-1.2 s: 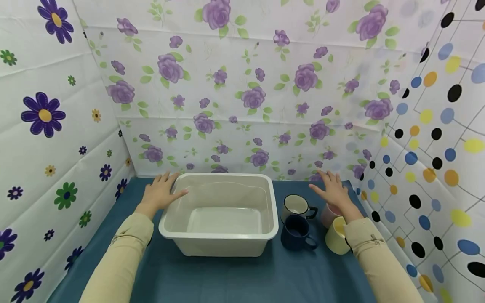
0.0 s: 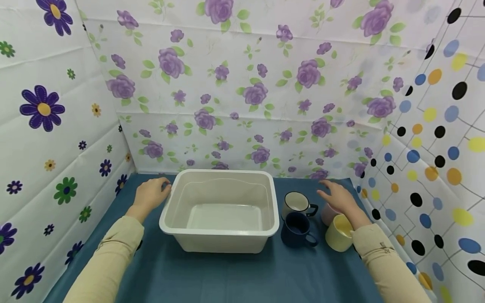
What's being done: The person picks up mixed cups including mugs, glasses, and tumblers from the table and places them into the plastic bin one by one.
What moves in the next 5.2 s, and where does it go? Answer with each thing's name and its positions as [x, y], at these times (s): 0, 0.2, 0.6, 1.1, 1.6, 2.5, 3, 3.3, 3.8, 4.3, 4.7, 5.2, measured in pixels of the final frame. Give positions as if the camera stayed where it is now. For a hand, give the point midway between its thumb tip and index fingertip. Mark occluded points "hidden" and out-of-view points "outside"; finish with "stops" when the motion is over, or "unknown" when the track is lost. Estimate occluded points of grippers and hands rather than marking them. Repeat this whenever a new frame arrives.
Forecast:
left hand: [170, 184] [168, 185] [164, 187] [165, 189] [165, 190] [171, 196] stops
right hand: [313, 185] [315, 188] [320, 196] [327, 202] [330, 210] [330, 219] [331, 222] stops

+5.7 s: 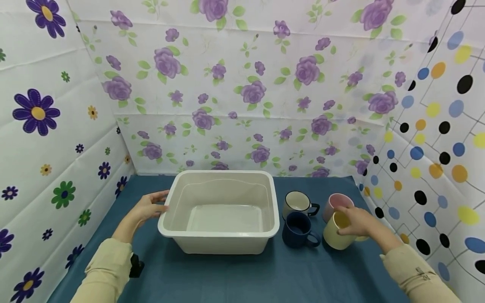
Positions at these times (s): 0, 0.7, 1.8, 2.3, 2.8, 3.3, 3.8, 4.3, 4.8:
yellow mug: [339, 231] [336, 220] [319, 198] [301, 190] [286, 181] [265, 180] [246, 185] [224, 188] [207, 194]
right hand: [330, 219] [327, 211] [308, 186] [291, 180] [275, 170] [250, 167] [231, 171] [211, 176] [196, 179]

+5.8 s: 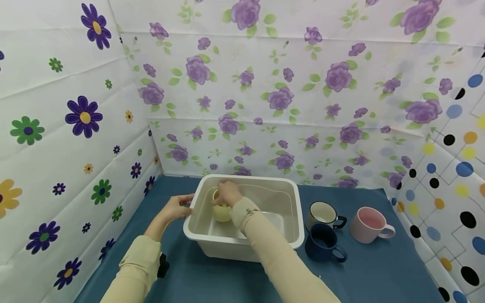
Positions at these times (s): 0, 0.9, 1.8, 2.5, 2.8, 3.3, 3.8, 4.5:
right hand: [214, 196] [210, 201] [215, 204] [222, 202] [227, 199] [237, 195] [249, 191] [286, 202]

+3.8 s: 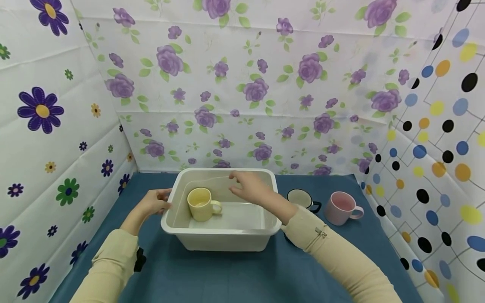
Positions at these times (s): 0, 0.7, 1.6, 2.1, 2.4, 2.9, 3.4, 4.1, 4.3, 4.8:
right hand: [227, 183] [263, 191] [288, 208] [289, 213] [290, 216] [288, 217] stops

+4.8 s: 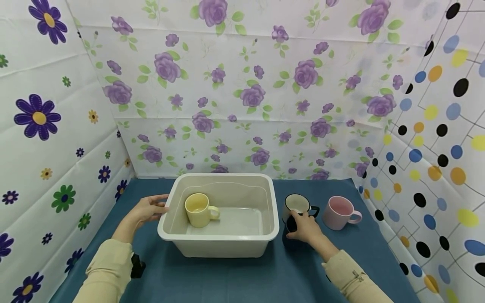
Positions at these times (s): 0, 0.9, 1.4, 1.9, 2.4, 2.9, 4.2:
dark blue mug: [293, 233] [292, 234] [291, 230] [291, 222] [291, 211] [293, 203] [276, 196]
right hand: [284, 221] [284, 222] [285, 217] [285, 210] [283, 199] [286, 190] [265, 182]

